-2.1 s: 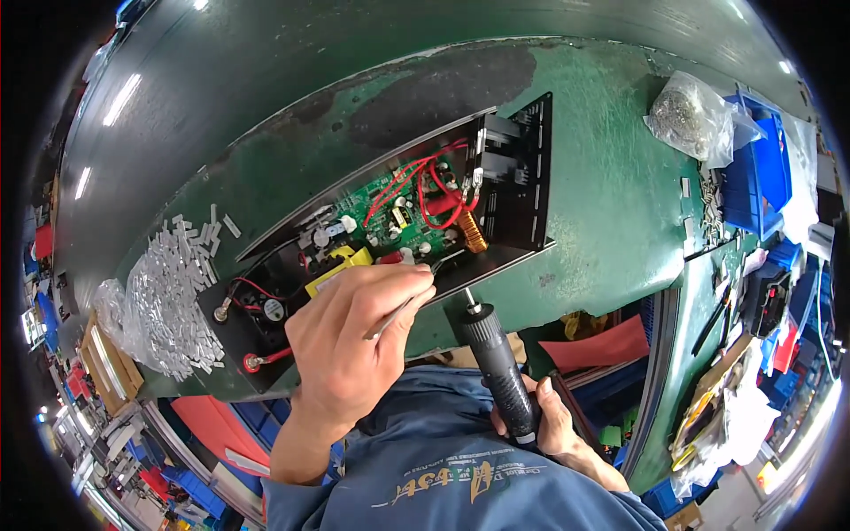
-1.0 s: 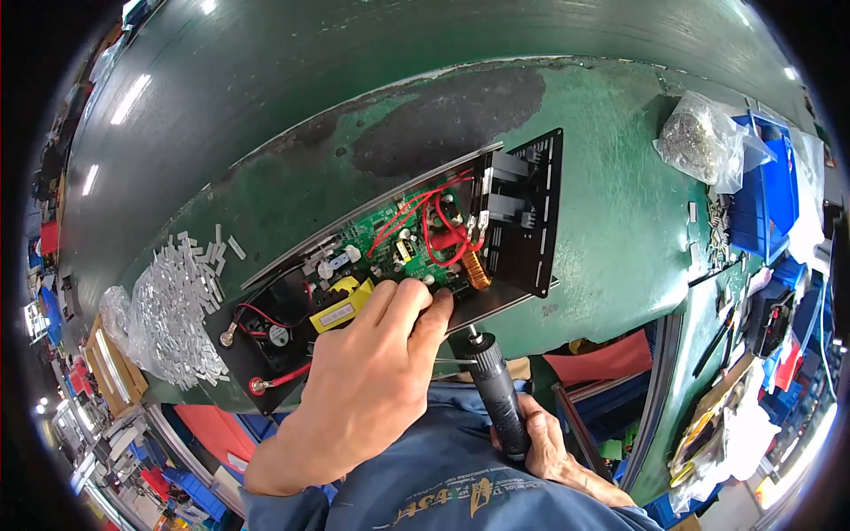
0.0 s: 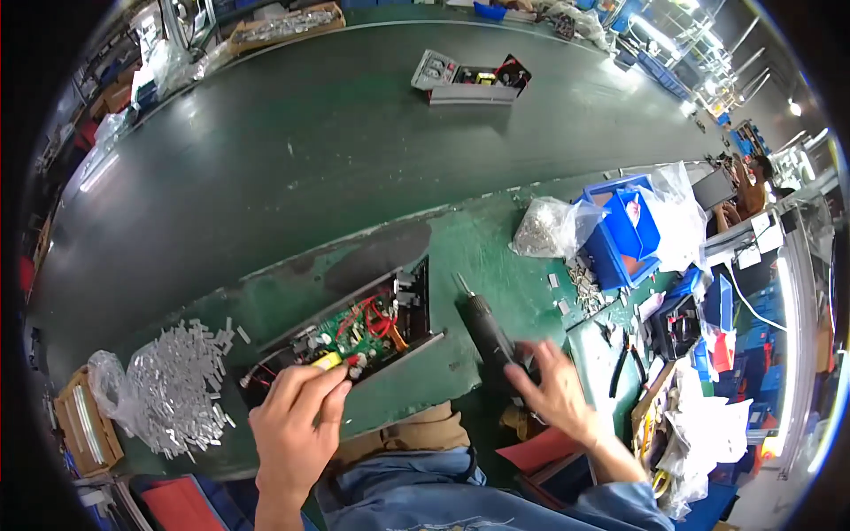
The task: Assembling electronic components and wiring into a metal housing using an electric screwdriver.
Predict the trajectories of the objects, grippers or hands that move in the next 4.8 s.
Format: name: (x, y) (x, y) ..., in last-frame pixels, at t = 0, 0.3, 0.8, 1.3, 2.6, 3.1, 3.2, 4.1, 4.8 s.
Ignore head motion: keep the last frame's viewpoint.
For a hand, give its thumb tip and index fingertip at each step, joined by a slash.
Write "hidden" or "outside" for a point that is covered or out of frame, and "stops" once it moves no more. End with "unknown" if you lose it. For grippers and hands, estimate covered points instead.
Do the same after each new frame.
black inverter housing with socket panel: (471, 81) (471, 81) (454, 87) (448, 181) (463, 198) stops
black electric screwdriver: (494, 345) (487, 341) (487, 341) (487, 341) (487, 341) (487, 341) (487, 341) (465, 435) (424, 443)
metal tweezers: (307, 407) (265, 409) (209, 408) (229, 350) (338, 391) (345, 387) (348, 385) (335, 390) (336, 388)
small metal clamp strip: hidden hidden hidden hidden (405, 388) (403, 388) (407, 384) (367, 364) (369, 365)
left hand: (334, 388)/(333, 378) (230, 394)/(226, 383) (207, 389)/(200, 378) (231, 358)/(225, 350) (348, 394)/(341, 379) (352, 389)/(348, 381) (356, 387)/(351, 378) (346, 385)/(341, 376) (349, 384)/(342, 373)
right hand: (512, 366)/(525, 340) (483, 167)/(488, 154) (497, 101)/(492, 87) (469, 216)/(471, 192) (416, 391)/(404, 375) (411, 391)/(404, 375) (415, 388)/(408, 372) (453, 482)/(460, 457) (452, 463)/(441, 447)

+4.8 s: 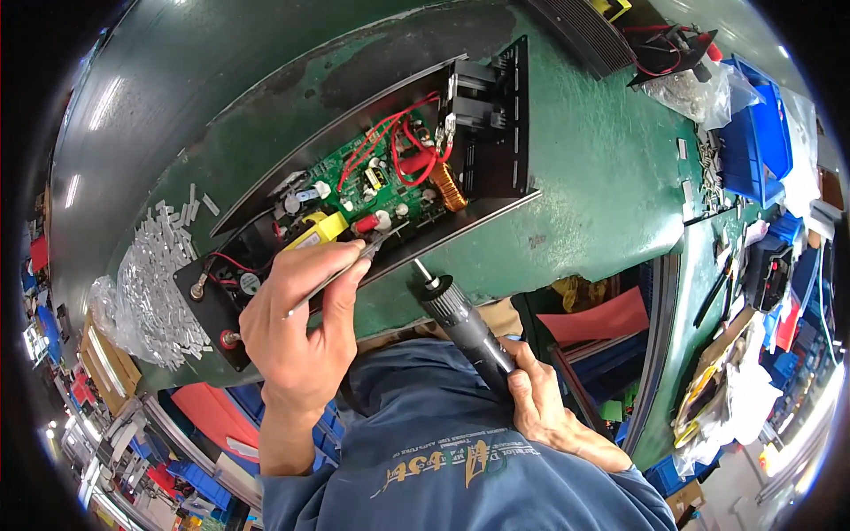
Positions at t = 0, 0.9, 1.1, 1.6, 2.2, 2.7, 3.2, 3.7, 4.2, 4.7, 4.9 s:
black electric screwdriver: (471, 336) (469, 352) (466, 351) (460, 353) (595, 306) (602, 180) stops
metal tweezers: (335, 276) (412, 292) (422, 296) (426, 316) (250, 334) hidden hidden hidden (209, 317) (227, 314) (222, 322)
left hand: (360, 263)/(342, 250) (379, 286)/(383, 246) (386, 286)/(389, 245) (380, 295)/(381, 253) (250, 291)/(237, 277) (169, 348)/(185, 317) (181, 327)/(205, 292) (168, 363)/(208, 308) (158, 346)/(185, 295) (241, 322)/(231, 298) (228, 323)/(226, 295)
right hand: (504, 373)/(492, 343) (505, 380)/(471, 374) (499, 382)/(474, 365) (503, 358)/(446, 360) (601, 344)/(583, 308) (663, 233)/(666, 185) (723, 115)/(720, 98) (692, 116)/(690, 107) (700, 95)/(702, 89) (754, 166)/(753, 156) (734, 114)/(735, 107)

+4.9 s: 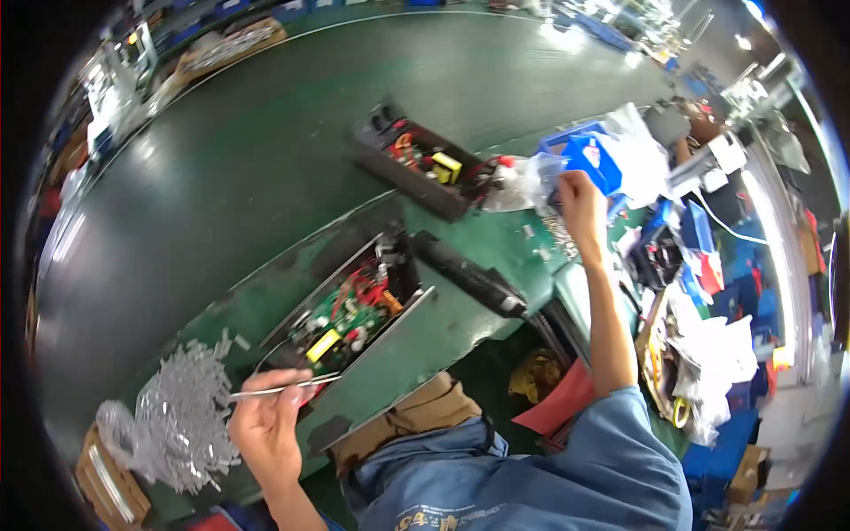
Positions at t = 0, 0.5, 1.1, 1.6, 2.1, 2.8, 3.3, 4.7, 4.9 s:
black electric screwdriver: (467, 275) (467, 275) (467, 275) (467, 275) (467, 275) (484, 281) (454, 418) (424, 434) (422, 433)
metal tweezers: (283, 388) (284, 386) (301, 374) (305, 376) (306, 377) (318, 383) (325, 379) stops
small metal clamp strip: hidden hidden (376, 361) (371, 365) (371, 366) (341, 358) (343, 357) hidden hidden
left hand: (288, 387)/(286, 372) (293, 387)/(286, 370) (315, 378)/(306, 361) (319, 378)/(312, 364) (318, 379)/(311, 366) (326, 380)/(319, 373) (331, 375)/(326, 364) (334, 378)/(329, 369) (335, 379)/(329, 370)
right hand: (559, 182)/(560, 176) (551, 184)/(549, 178) (384, 367)/(377, 348) (377, 375)/(371, 349) (377, 376)/(370, 350) (500, 311)/(511, 276) (459, 464)/(461, 438) (460, 426)/(434, 451) (460, 425)/(435, 455)

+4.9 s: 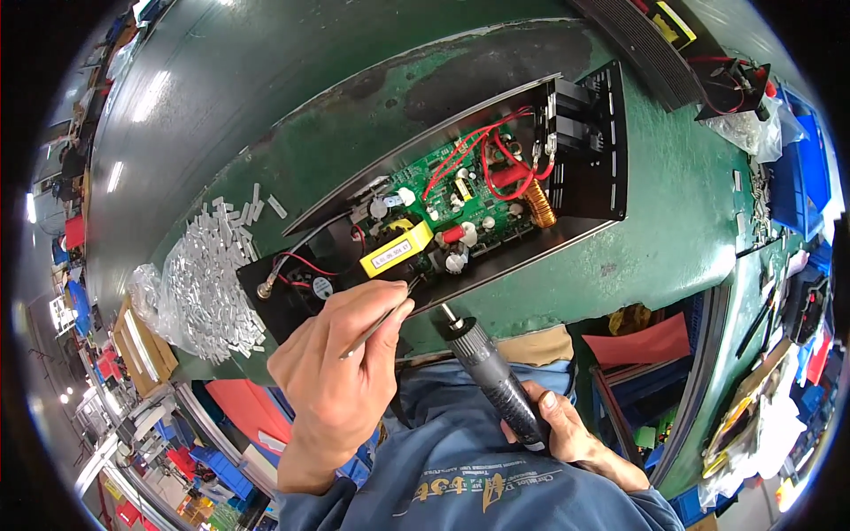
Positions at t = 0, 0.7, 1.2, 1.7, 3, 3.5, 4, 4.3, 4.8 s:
black inverter housing with circuit board: (441, 212) (441, 212) (441, 212) (441, 212) (305, 29) (202, 10) stops
black inverter housing with socket panel: (664, 42) (664, 42) (664, 42) (664, 42) (664, 42) (651, 7) (498, 118) (452, 145) (440, 200)
black electric screwdriver: (494, 378) (491, 380) (494, 379) (496, 381) (557, 360) (582, 352) (684, 328) (698, 191) (681, 153)
metal tweezers: (379, 320) (384, 329) (377, 331) (378, 325) hidden (614, 29) (401, 116) (349, 133) (357, 178)
left hand: (394, 307)/(387, 298) (405, 311)/(396, 297) (399, 312)/(387, 299) (405, 309)/(392, 293) (294, 87)/(275, 76) (599, 12)/outside (390, 79)/(398, 73) (354, 141)/(355, 129) (331, 192)/(349, 161)
right hand: (544, 398)/(495, 400) (543, 398)/(491, 397) (540, 398)/(493, 393) (535, 389)/(484, 388) (583, 388)/(559, 365) (610, 398)/(574, 358) (700, 376)/(656, 334) (689, 248)/(709, 219) (628, 235)/(659, 179)

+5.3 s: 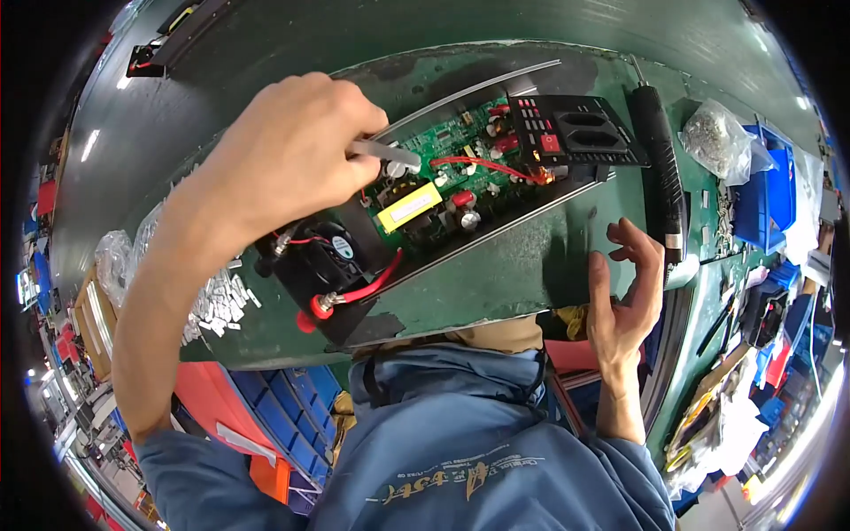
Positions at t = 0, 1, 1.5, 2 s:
black inverter housing with socket panel: (438, 192) (491, 232) (463, 194) (454, 202)
metal tweezers: (385, 151) (457, 229) (493, 272) (209, 271)
left hand: (352, 155)/(350, 139) (424, 287)/(404, 253) (495, 276)/(462, 274) (210, 260)/(195, 256)
right hand: (593, 258)/(620, 222) (559, 371)/(550, 342) (599, 212)/(622, 156) (540, 280)/(558, 260)

